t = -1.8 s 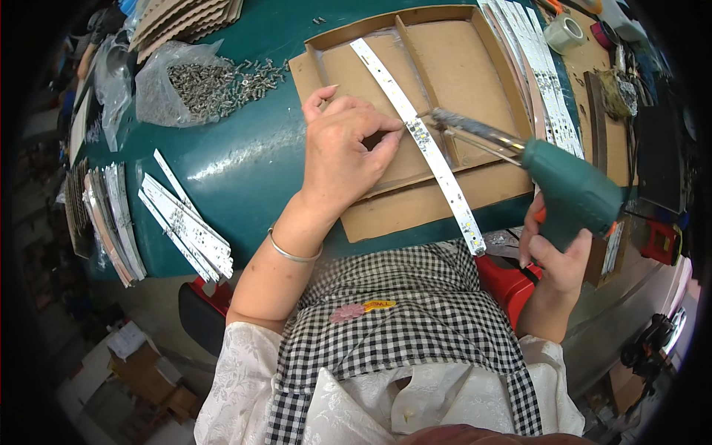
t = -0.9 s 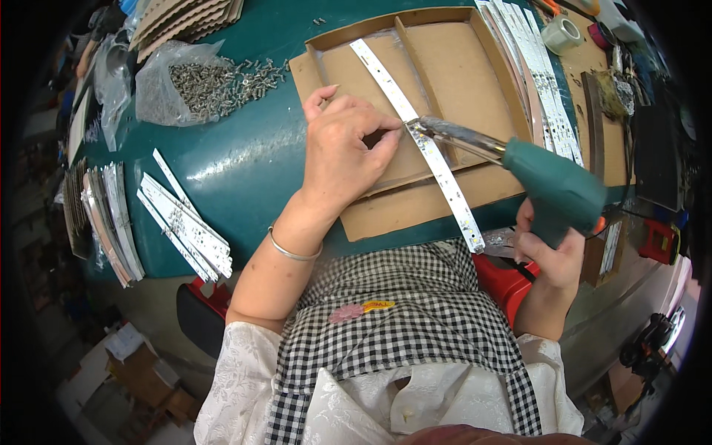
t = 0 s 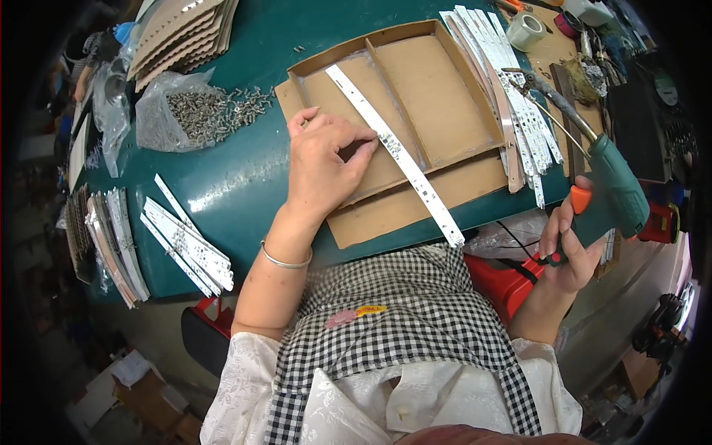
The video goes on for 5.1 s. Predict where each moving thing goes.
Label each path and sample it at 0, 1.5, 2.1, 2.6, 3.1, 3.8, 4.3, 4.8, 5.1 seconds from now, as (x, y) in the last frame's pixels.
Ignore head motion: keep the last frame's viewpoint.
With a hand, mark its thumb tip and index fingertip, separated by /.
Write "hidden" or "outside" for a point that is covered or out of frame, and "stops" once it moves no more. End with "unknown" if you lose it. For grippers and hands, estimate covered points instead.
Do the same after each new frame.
green soldering gun: (610, 178) (577, 103) (512, 147) (527, 165) (547, 181) (522, 160) (447, 108) (456, 115) (473, 116)
white LED circuit strip: (397, 150) (177, 243) hidden hidden hidden hidden hidden hidden hidden
small capacitor: hidden hidden hidden hidden hidden (393, 217) (400, 179) (411, 171) (409, 157)
left hand: (369, 144)/(371, 138) (207, 265)/(212, 250) (216, 263)/(218, 243) (273, 101)/(268, 96) (276, 96)/(273, 91) (381, 225)/(372, 204) (397, 193)/(392, 182) (399, 179)/(394, 168) (401, 166)/(398, 158)
right hand: (569, 232)/(578, 172) (566, 155)/(588, 130) (456, 210)/(486, 161) (475, 211)/(499, 176) (491, 227)/(519, 195) (457, 235)/(484, 192) (414, 191)/(424, 153) (414, 172)/(416, 138) (436, 163)/(442, 130)

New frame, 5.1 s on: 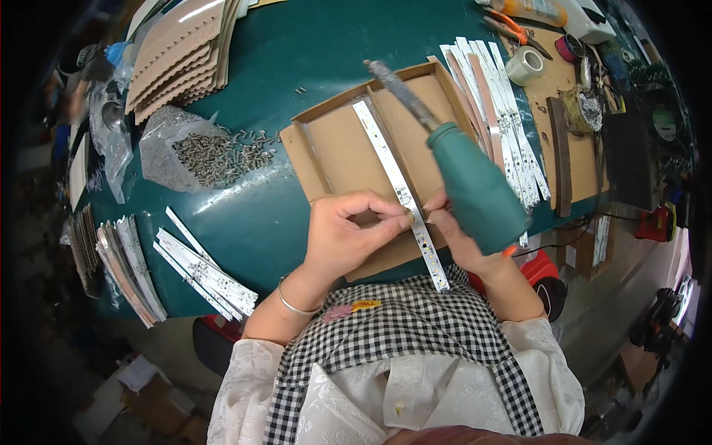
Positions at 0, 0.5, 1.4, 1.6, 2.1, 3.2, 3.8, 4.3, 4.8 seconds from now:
green soldering gun: (467, 172) (508, 192) (512, 195) (511, 195) (508, 196) (466, 187) (527, 216) (517, 225) (520, 226)
small capacitor: (408, 212) (394, 190) (395, 191) (394, 191) (395, 191) stops
left hand: (402, 221)/(399, 213) (383, 193)/(385, 187) (383, 191)/(386, 190) (382, 192)/(387, 191) (381, 190)/(385, 190) (386, 191)/(392, 190) (392, 191)/(392, 187) stops
right hand: (432, 215)/(438, 186) (473, 242)/(482, 208) (479, 245)/(494, 197) (478, 246)/(488, 208) (476, 248)/(487, 215) (427, 241)/(443, 212) (501, 276)/(509, 221) (498, 280)/(503, 242) (496, 278)/(506, 240)

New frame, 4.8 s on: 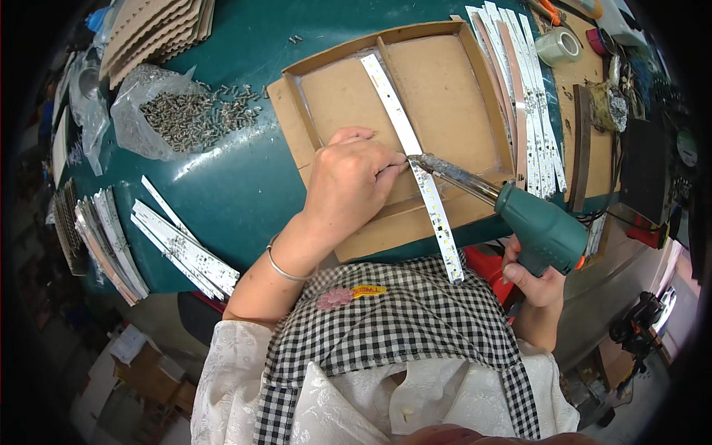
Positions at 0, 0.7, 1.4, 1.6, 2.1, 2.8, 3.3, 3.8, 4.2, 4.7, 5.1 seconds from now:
green soldering gun: (534, 217) (535, 218) (585, 209) (574, 216) (610, 211) (608, 218) (596, 214) (569, 188) (629, 198) (596, 135) (538, 101)
white LED circuit strip: (418, 165) (418, 165) (418, 165) (418, 165) (418, 165) (388, 153) (167, 266) (175, 252) hidden hidden hidden
left hand: (399, 162)/(400, 159) (399, 162)/(400, 158) (399, 160)/(400, 157) (398, 160)/(401, 155) (404, 219)/(424, 203) (402, 267)/(395, 257) (191, 295)/(193, 288) (199, 283)/(202, 281) (194, 293)/(193, 286) (283, 228)/(281, 216) (247, 93)/(252, 82)
right hand: (503, 271)/(517, 230) (503, 274)/(518, 227) (543, 266)/(555, 200) (534, 270)/(548, 203) (558, 266)/(574, 199) (553, 262)/(578, 202) (529, 268)/(561, 193) (477, 263)/(528, 172) (521, 239)/(571, 177) (547, 163)/(583, 149) (520, 139)/(556, 110)

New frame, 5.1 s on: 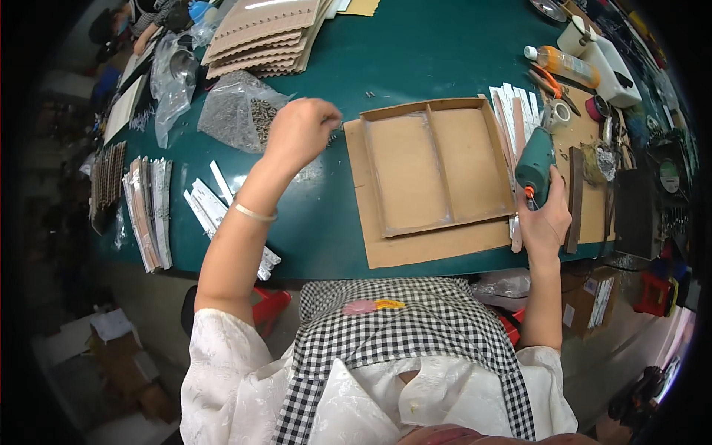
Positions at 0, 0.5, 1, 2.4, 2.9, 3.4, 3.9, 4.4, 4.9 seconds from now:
green soldering gun: (536, 158) (550, 162) (445, 182) (475, 161) (482, 172) (487, 171) (483, 171) (499, 206) (513, 234)
small capacitor: hidden hidden hidden (423, 214) (407, 193) stops
left hand: (331, 122)/(336, 115) (369, 97)/(368, 92) (341, 101)/(340, 97) (416, 225)/(413, 213) (399, 199)/(402, 191) stops
right hand: (522, 189)/(549, 163) (532, 199)/(551, 178) (448, 224)/(463, 180) (430, 221)/(442, 199) (445, 216)/(453, 205) (448, 227)/(459, 197) (447, 220)/(454, 214) (468, 253)/(474, 221) (492, 278)/(499, 241)

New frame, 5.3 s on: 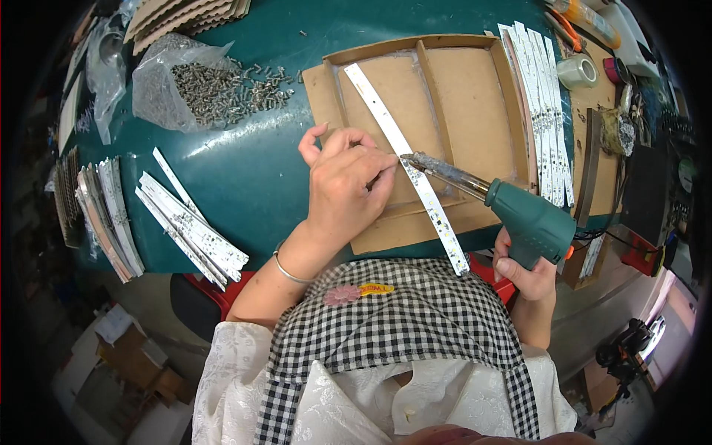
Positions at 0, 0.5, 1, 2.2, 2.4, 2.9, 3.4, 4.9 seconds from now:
green soldering gun: (523, 215) (523, 214) (557, 206) (523, 217) (546, 210) (551, 208) (592, 210) (603, 167)
white LED circuit strip: (413, 167) (413, 167) (413, 167) (413, 167) (413, 167) (413, 167) (413, 167) (181, 240)
left hand: (389, 163)/(393, 163) (388, 164)/(393, 162) (387, 163)/(393, 161) (389, 163)/(393, 161) (389, 163)/(393, 161) (389, 163)/(391, 164) (386, 164)/(391, 161) (246, 276)/(251, 258)
right hand: (497, 263)/(504, 226) (495, 261)/(505, 222) (523, 259)/(533, 202) (494, 263)/(507, 210) (512, 263)/(521, 208) (517, 263)/(527, 203) (548, 260)/(558, 201) (560, 184)/(581, 178)

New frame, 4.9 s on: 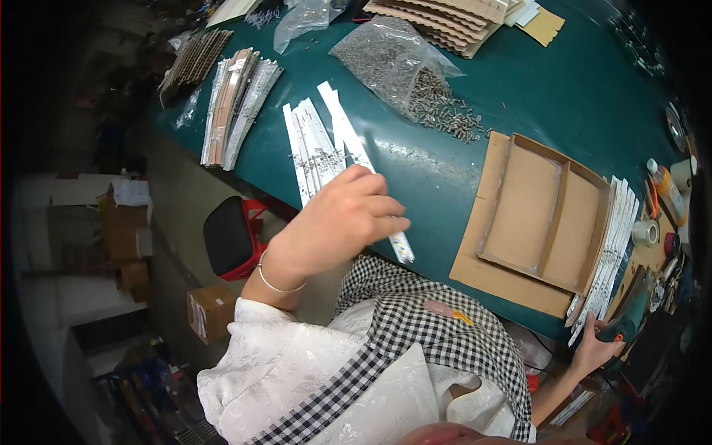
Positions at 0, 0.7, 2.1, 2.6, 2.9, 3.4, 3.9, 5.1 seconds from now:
green soldering gun: (631, 314) (634, 300) (553, 300) (599, 259) (595, 257) (580, 262) (573, 264) (578, 261)
white LED circuit strip: (364, 167) (321, 165) hidden hidden hidden hidden hidden hidden
small capacitor: hidden hidden hidden (540, 265) (540, 263) (530, 260) (526, 259) (521, 232)
left hand: (384, 233)/(400, 224) (322, 209)/(330, 199) (511, 114)/(510, 107) (529, 261)/(556, 244) (528, 260)/(555, 255) (523, 264)/(530, 257) (516, 257)/(525, 256) (511, 229)/(519, 230)
right hand: (596, 314)/(612, 317) (598, 310)/(615, 311) (520, 305)/(536, 298) (540, 271)/(565, 259) (535, 269)/(552, 262) (523, 268)/(545, 254) (522, 266)/(543, 256) (532, 273)/(545, 269)

